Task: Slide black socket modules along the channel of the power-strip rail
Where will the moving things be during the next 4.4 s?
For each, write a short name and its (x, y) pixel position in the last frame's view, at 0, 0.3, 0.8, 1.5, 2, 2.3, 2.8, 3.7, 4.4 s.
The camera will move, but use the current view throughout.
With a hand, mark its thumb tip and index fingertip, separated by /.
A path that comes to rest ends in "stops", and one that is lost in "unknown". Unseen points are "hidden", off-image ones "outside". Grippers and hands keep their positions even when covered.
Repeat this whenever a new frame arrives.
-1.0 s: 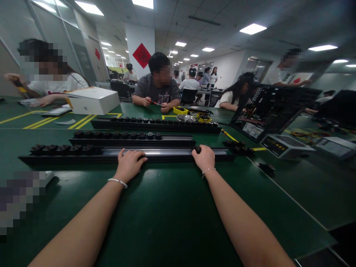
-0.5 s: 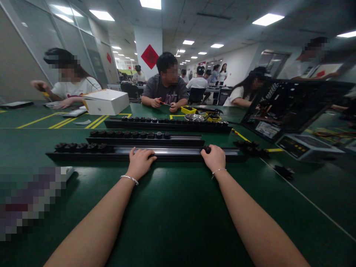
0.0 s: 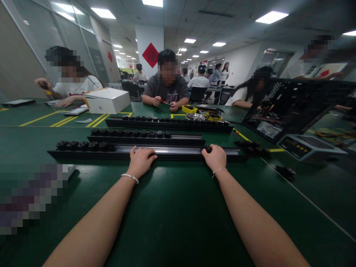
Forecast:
black socket module: (209, 149) (209, 149) (210, 149) (212, 149) (213, 150) (213, 149) (216, 150) (218, 149) (220, 149)
right hand: (204, 149)/(207, 152) (205, 149)/(207, 151) (207, 149)/(209, 152) (208, 149)/(211, 153) (209, 149)/(212, 153) (210, 149)/(212, 153) (212, 150)/(214, 153) (214, 150)/(216, 153) (216, 150)/(218, 152)

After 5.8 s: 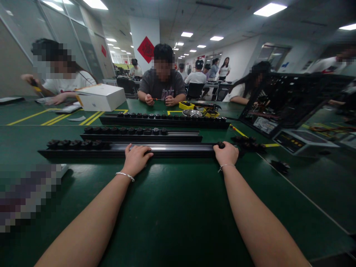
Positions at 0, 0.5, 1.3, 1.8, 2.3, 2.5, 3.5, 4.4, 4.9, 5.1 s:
black socket module: (221, 145) (224, 146) (228, 145) (229, 146) (233, 146) (234, 146) (241, 146) (254, 147) (258, 151) (259, 148)
right hand: (217, 146)/(219, 148) (220, 146)/(221, 148) (224, 146)/(224, 147) (225, 146)/(226, 146) (228, 146)/(230, 145) (229, 146)/(230, 145) (235, 146)/(238, 144) (249, 147)/(253, 146) (250, 154)/(255, 150) (251, 147)/(258, 142)

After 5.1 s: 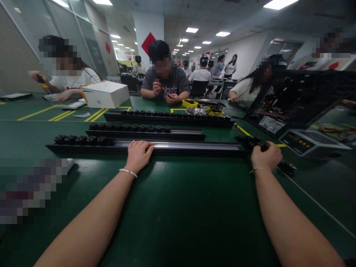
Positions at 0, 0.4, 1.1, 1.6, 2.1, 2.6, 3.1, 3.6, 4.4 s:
black socket module: (110, 142) (110, 142) (107, 141) (111, 141) (115, 141) (118, 141) (120, 141) (121, 141) (124, 141)
left hand: (153, 146)/(153, 146) (124, 143)/(107, 134) (113, 142)/(106, 137) (116, 141)/(109, 136) (121, 142)/(114, 136) (123, 142)/(117, 137) (125, 142)/(119, 137) (126, 142)/(120, 138) (130, 142)/(124, 139)
right hand: (256, 147)/(264, 142) (211, 148)/(210, 139) (210, 150)/(210, 151) stops

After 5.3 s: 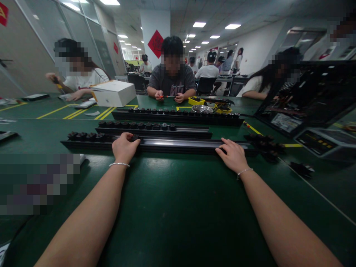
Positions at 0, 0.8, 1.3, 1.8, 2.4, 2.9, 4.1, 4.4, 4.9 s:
black socket module: (133, 139) (135, 139) (138, 139) (140, 139) (142, 139) (143, 139) (145, 139) (145, 140) (149, 140)
left hand: (139, 140)/(132, 137) (140, 140)/(134, 137) (143, 140)/(135, 135) (144, 140)/(136, 135) (145, 140)/(138, 134) (146, 140)/(140, 135) (141, 137)/(142, 142) (139, 137)/(142, 144) (140, 139)/(144, 142)

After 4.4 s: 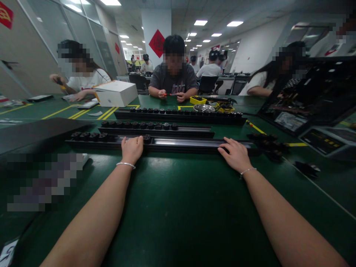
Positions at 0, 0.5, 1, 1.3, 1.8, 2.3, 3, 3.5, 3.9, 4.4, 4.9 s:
black socket module: (147, 139) (151, 140) (154, 140) (155, 139) (156, 139) (158, 139) (159, 140) (160, 139) (162, 139) stops
left hand: (141, 137)/(144, 143) (142, 138)/(146, 141) (145, 139)/(149, 142) (147, 139)/(150, 142) (148, 140)/(151, 141) (151, 142)/(153, 141) (153, 142)/(154, 141) (152, 143)/(155, 140) (154, 143)/(156, 141) stops

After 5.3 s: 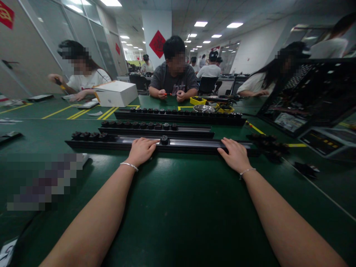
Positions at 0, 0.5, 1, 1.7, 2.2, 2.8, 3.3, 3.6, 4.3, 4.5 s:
black socket module: (164, 140) (166, 140) (167, 140) (168, 140) (169, 140) (171, 140) (170, 140) (171, 141) stops
left hand: (155, 144)/(159, 141) (156, 145)/(160, 141) (159, 146)/(162, 141) (160, 147)/(162, 142) (160, 148)/(163, 142) (161, 149)/(164, 142) (161, 149)/(164, 142) (160, 149)/(164, 143) stops

